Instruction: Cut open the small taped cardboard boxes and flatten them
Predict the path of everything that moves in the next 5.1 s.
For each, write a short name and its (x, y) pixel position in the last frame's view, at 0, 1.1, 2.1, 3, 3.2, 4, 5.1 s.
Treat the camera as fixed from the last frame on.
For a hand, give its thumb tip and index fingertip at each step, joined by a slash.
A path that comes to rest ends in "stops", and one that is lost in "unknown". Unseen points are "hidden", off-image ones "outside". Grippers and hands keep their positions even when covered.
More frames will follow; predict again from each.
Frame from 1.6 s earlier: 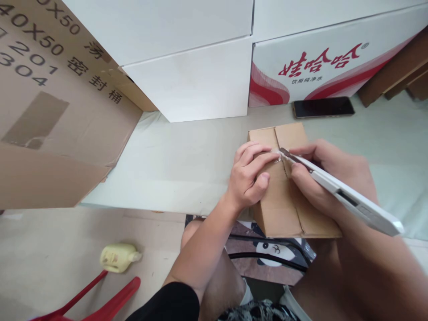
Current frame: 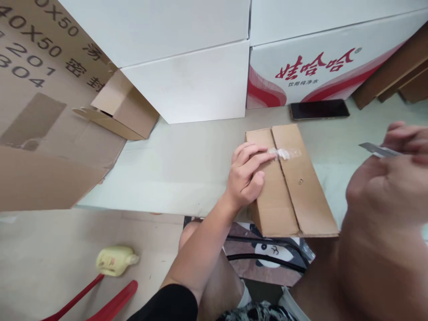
small taped cardboard box: (289, 184) (294, 180) (295, 180) stops
left hand: (265, 173)/(275, 157) (272, 170)/(281, 153) (272, 170)/(281, 156) (271, 170)/(283, 155) (271, 170)/(283, 155) (271, 170)/(282, 154) (275, 172)/(285, 153)
right hand: (391, 149)/(406, 170) (299, 159)/(294, 146) (300, 165)/(279, 166) (296, 173)/(285, 172) (296, 175)/(286, 179) (297, 176)/(289, 179) (302, 178)/(299, 185)

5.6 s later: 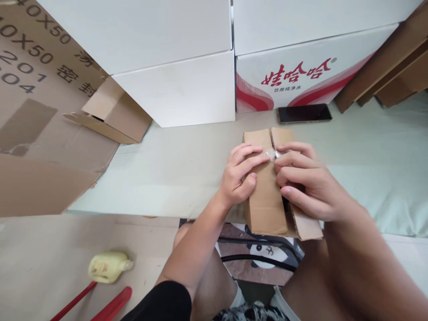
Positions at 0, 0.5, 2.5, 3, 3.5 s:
white utility knife: hidden hidden (281, 163) (280, 178) (279, 192)
right hand: (278, 187)/(283, 192) (289, 172)/(283, 172) (360, 167)/(307, 164) (295, 172)/(301, 166) (287, 171)/(299, 169)

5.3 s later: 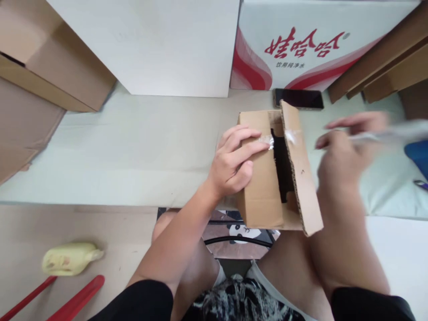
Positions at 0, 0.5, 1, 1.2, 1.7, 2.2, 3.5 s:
white utility knife: (381, 136) (307, 139) stops
small taped cardboard box: (276, 171) (279, 169) (286, 166) (286, 164) (290, 156) (285, 162) (291, 162)
left hand: (249, 162)/(267, 148) (252, 161)/(266, 146) (259, 162)/(282, 148) (282, 181)/(290, 167) (243, 171)/(253, 155) (238, 172)/(247, 151) (284, 131)/(284, 119)
right hand: (317, 134)/(319, 128) (307, 137)/(296, 129) (345, 151)/(305, 168) (336, 151)/(304, 168) (352, 146)/(317, 157) (323, 178)/(316, 180) (307, 211)/(311, 222)

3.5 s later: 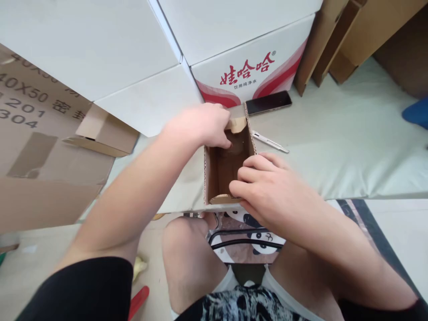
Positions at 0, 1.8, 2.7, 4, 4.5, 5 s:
small taped cardboard box: (229, 160) (220, 149) (216, 193) (217, 184) (216, 159) (240, 81)
left hand: (231, 139)/(224, 132) (191, 157)/(190, 159) (180, 159)/(194, 158) (174, 161)/(184, 154) (179, 156)/(176, 149) unknown
right hand: (239, 194)/(243, 202) (262, 133)/(252, 134) (246, 158)/(239, 163) (251, 144)/(259, 122) (245, 146)/(249, 138) (298, 114)/(288, 109)

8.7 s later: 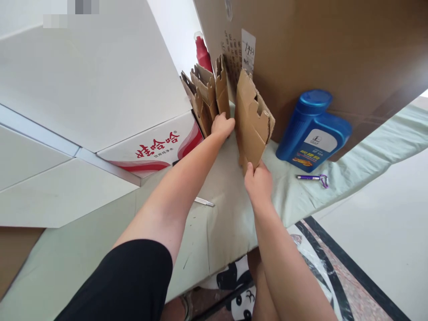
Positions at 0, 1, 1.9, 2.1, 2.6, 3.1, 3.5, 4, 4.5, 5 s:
small taped cardboard box: (253, 120) (237, 99) (223, 97) (233, 96) (213, 98) (236, 98) (236, 98) hidden hidden hidden
stack of flattened cardboard boxes: (209, 94) (209, 103) (209, 103) (214, 103) (203, 106) (210, 118) stops
left hand: (230, 123)/(227, 114) (241, 133)/(233, 128) (232, 120)/(229, 120) (240, 120)/(236, 123) (226, 119)/(226, 124) (232, 145)/(230, 154) (148, 222)/(147, 239) (38, 314)/outside outside (61, 308)/outside
right hand: (250, 164)/(249, 160) (234, 164)/(239, 147) (235, 159)/(232, 154) (236, 158)/(234, 153) (234, 158)/(232, 155) (237, 159)/(234, 161) (201, 182)/(201, 182) (145, 252)/(156, 243) outside outside

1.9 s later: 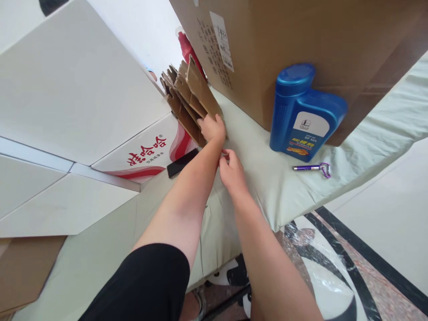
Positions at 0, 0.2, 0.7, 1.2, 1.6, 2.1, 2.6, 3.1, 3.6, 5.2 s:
small taped cardboard box: (203, 93) (213, 90) (192, 96) (213, 92) (213, 92) hidden hidden hidden hidden hidden
small cardboard box with tabbed flaps: hidden hidden hidden (8, 283) (8, 283) (8, 283) (8, 283) (29, 295) (150, 229) (150, 228)
stack of flattened cardboard boxes: (185, 103) (190, 101) (180, 107) (190, 118) stops
left hand: (217, 115)/(215, 116) (226, 115)/(223, 118) (212, 116)/(213, 120) (212, 144)/(211, 154) (137, 230)/(138, 246) (52, 316)/outside outside (69, 310)/outside outside (90, 261)/(94, 239)
right hand: (221, 158)/(219, 153) (222, 156)/(220, 152) (218, 157)/(217, 154) (220, 158)/(218, 160) (184, 186)/(187, 185) (140, 258)/(152, 248) outside outside (143, 222)/(138, 225) (129, 248)/(110, 233)

